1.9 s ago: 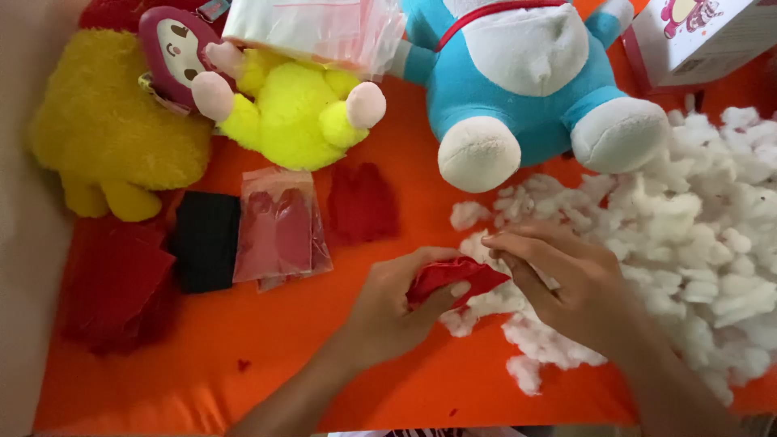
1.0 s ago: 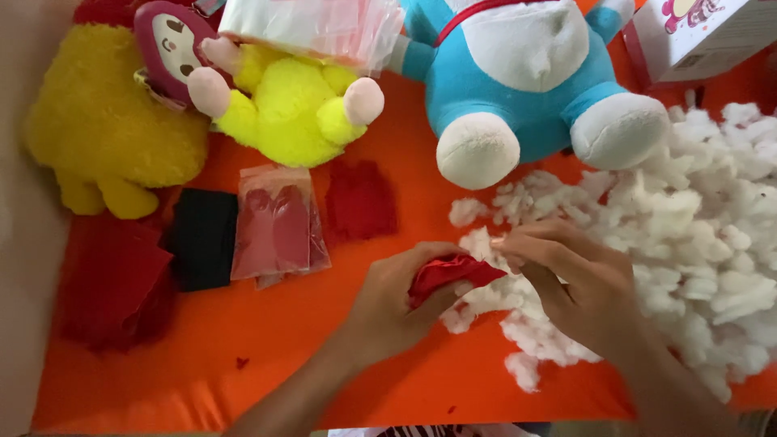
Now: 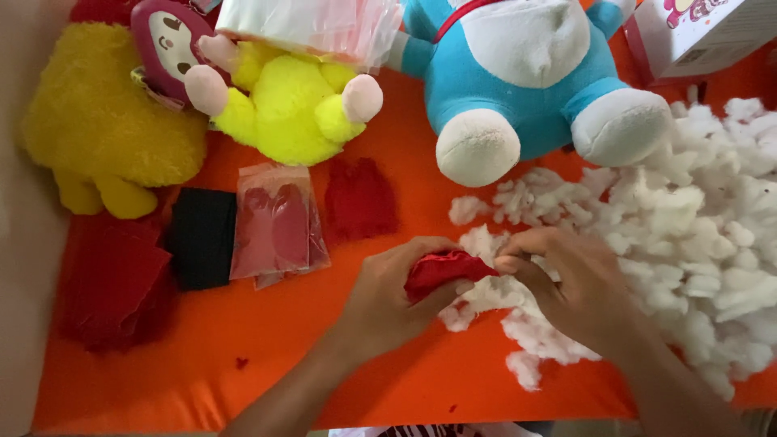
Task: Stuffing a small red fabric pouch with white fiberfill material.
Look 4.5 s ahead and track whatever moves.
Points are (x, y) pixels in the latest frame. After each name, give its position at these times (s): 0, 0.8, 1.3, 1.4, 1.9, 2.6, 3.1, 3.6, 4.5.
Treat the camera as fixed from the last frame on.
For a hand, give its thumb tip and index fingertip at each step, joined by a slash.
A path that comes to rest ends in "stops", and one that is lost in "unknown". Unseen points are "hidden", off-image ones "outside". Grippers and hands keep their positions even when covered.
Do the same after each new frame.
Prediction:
small red fabric pouch: (446, 271) (447, 281) (449, 283) (450, 283) (448, 280) (449, 279) (455, 280) (451, 285) (461, 286)
left hand: (467, 288)/(457, 250) (467, 299)/(465, 256) (468, 300)/(466, 253) (470, 301)/(468, 256) (464, 294)/(463, 254) (463, 292)/(460, 254) (470, 297)/(466, 258) (471, 299)/(464, 262) (476, 305)/(469, 262)
right hand: (502, 267)/(505, 253) (495, 287)/(478, 275) (490, 279)/(479, 267) (487, 282)/(478, 272) (480, 280)/(479, 266) (483, 291)/(469, 275) (475, 297)/(469, 270) (473, 307)/(454, 297) (488, 291)/(478, 272)

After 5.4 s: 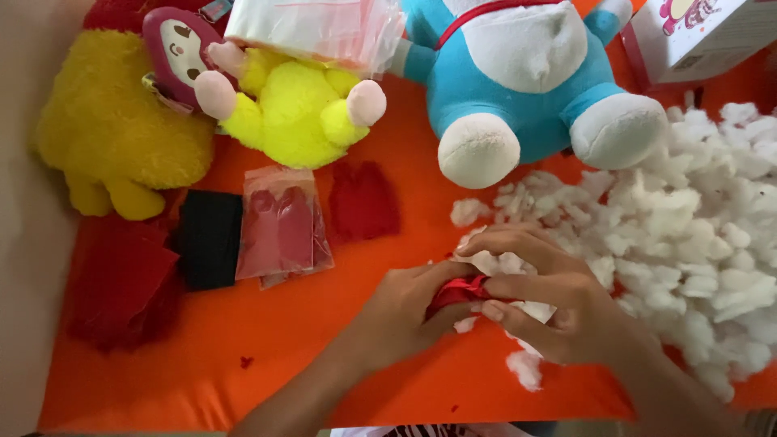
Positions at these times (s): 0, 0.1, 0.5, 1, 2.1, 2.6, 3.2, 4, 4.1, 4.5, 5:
small red fabric pouch: (459, 291) (460, 292) (459, 290) (462, 293) (455, 279) (460, 281) (471, 293) (474, 295) (475, 296) (461, 284) (447, 274)
left hand: (477, 308)/(480, 277) (479, 309)/(481, 275) (480, 308)/(478, 276) (475, 311)/(480, 280) (472, 288)/(471, 264) (477, 288)/(476, 266) (485, 303)/(494, 265) (487, 305)/(486, 274) (487, 306)/(488, 274) (479, 293)/(478, 267) (461, 281)/(459, 256)
right hand: (485, 303)/(480, 301) (487, 302)/(476, 290) (496, 293)/(484, 285) (503, 289)/(492, 291) (489, 278)/(479, 253) (503, 264)/(483, 249) (497, 267)/(489, 251) (514, 247)/(512, 242) (526, 246)/(523, 238) (521, 246)/(514, 238) (510, 254)/(505, 246)

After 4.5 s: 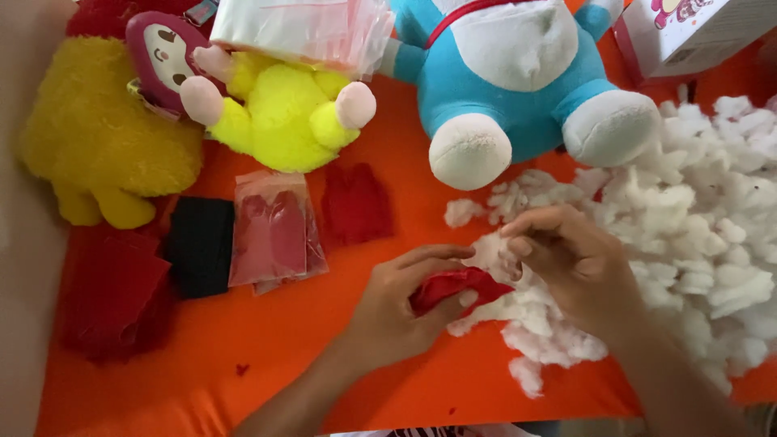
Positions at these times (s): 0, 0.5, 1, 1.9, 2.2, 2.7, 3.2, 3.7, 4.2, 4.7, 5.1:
small red fabric pouch: (455, 288) (440, 277) (448, 284) (449, 289) (444, 288) (446, 288) (454, 291) (444, 289) (447, 299) (446, 291) (452, 295)
small white fiberfill tuft: (495, 248) (503, 254) (479, 263) hidden hidden hidden hidden hidden hidden hidden hidden
left hand: (473, 296)/(472, 270) (455, 284)/(453, 259) (460, 295)/(464, 257) (467, 302)/(466, 266) (464, 304)/(459, 263) (463, 304)/(460, 268) (469, 309)/(463, 272) (465, 304)/(458, 273) (472, 307)/(462, 281) (465, 300)/(462, 270) (464, 299)/(464, 274)
right hand: (515, 247)/(507, 239) (504, 256)/(498, 247) (484, 272)/(480, 255) (473, 291)/(477, 280) (471, 315)/(451, 286) (469, 307)/(450, 290) (470, 305)/(467, 296) (475, 305)/(462, 293) (473, 310)/(457, 307) (472, 309)/(472, 290) (476, 312)/(477, 286)

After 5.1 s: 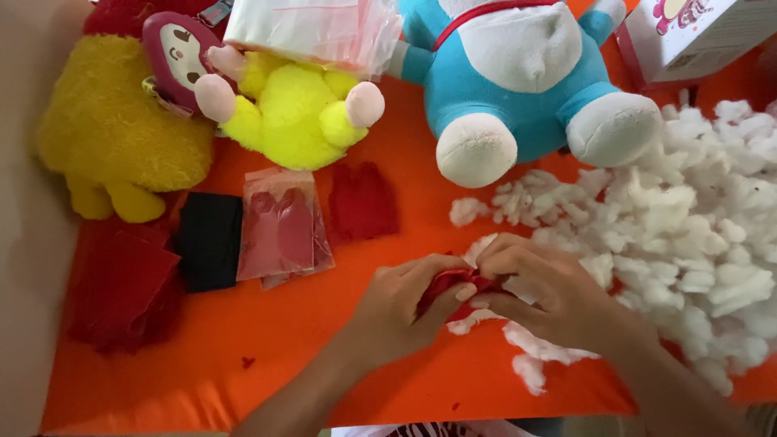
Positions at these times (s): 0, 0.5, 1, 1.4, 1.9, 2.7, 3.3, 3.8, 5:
small red fabric pouch: (456, 289) (457, 297) (449, 284) (448, 287) (471, 290) (433, 249) (434, 254) (432, 249) (434, 231)
left hand: (468, 292)/(468, 268) (469, 291)/(470, 279) (459, 279)/(462, 265) (456, 276)/(466, 269) (462, 297)/(470, 271) (427, 249)/(432, 229) (430, 237)/(440, 218) (429, 237)/(436, 214) (412, 237)/(423, 221)
right hand: (479, 305)/(480, 281) (483, 301)/(480, 300) (486, 291)/(479, 273) (472, 297)/(477, 281) (495, 302)/(501, 283) (446, 238)/(445, 218) (446, 228)/(447, 221) (445, 237)/(440, 225) (442, 244)/(434, 216)

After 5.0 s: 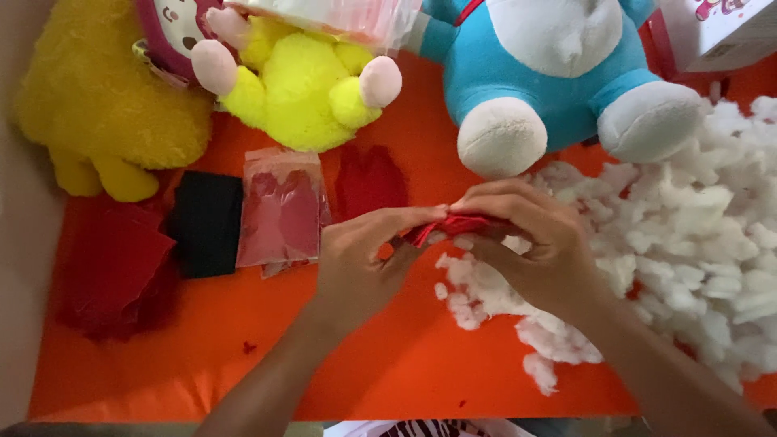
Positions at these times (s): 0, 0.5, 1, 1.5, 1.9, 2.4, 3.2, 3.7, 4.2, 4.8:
small red fabric pouch: (454, 226) (451, 229) (451, 215) (449, 206) (456, 218) (461, 227) (445, 247) (440, 240) (416, 179) (417, 183)
left hand: (430, 232)/(442, 215) (443, 249)/(439, 232) (443, 241)/(445, 204) (450, 249)/(440, 205) (453, 264)/(459, 217) (455, 248)/(450, 220) (456, 251)/(453, 233) (440, 239)/(444, 220) (410, 221)/(411, 227) (421, 227)/(419, 221)
right hand: (461, 240)/(454, 210) (468, 241)/(458, 216) (466, 240)/(462, 203) (463, 248)/(464, 199) (476, 267)/(457, 219) (473, 243)/(469, 204) (463, 242)/(457, 228) (463, 237)/(457, 221) (456, 231)/(449, 207) (445, 246)/(439, 215)

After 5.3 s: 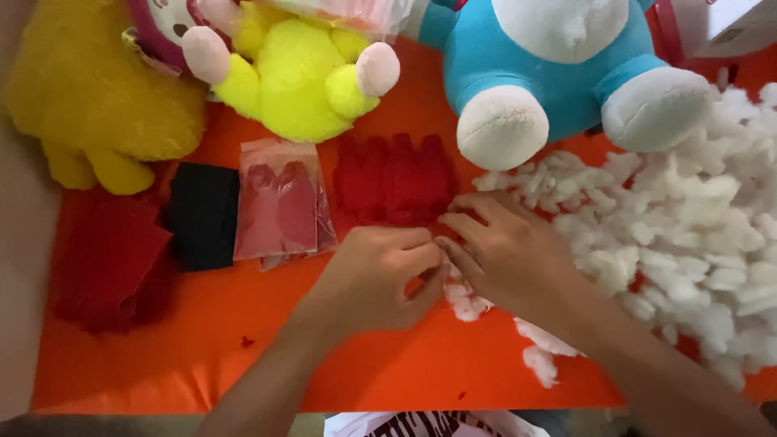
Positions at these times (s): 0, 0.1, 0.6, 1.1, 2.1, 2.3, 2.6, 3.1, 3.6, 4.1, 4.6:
flat red fabric pouch: (115, 254) (115, 254) (115, 254) (115, 254) (115, 254) (354, 93) (351, 95) (389, 183) (479, 225) (467, 261) (484, 291)
small pile of white fiberfill: (510, 310) (513, 313) (539, 319) (566, 347) hidden hidden hidden (665, 338) stops
left hand: (441, 265)/(427, 276) (442, 276)/(423, 286) (477, 303)/(475, 298) (491, 337)/(502, 320) (314, 164)/(333, 135) (335, 157)/(344, 127) (327, 147)/(336, 133) (403, 228)/(386, 167) (488, 223)/(473, 218) (488, 239)/(484, 212) (499, 274)/(501, 244)
right hand: (444, 244)/(444, 223) (449, 241)/(447, 222) (502, 276)/(512, 277) (522, 289)/(515, 271) (434, 177)/(434, 182) (395, 146)/(381, 141) (429, 130)/(409, 126) (448, 171)/(447, 168) (547, 215)/(541, 184) (517, 245)/(517, 234) (521, 271)/(519, 280)

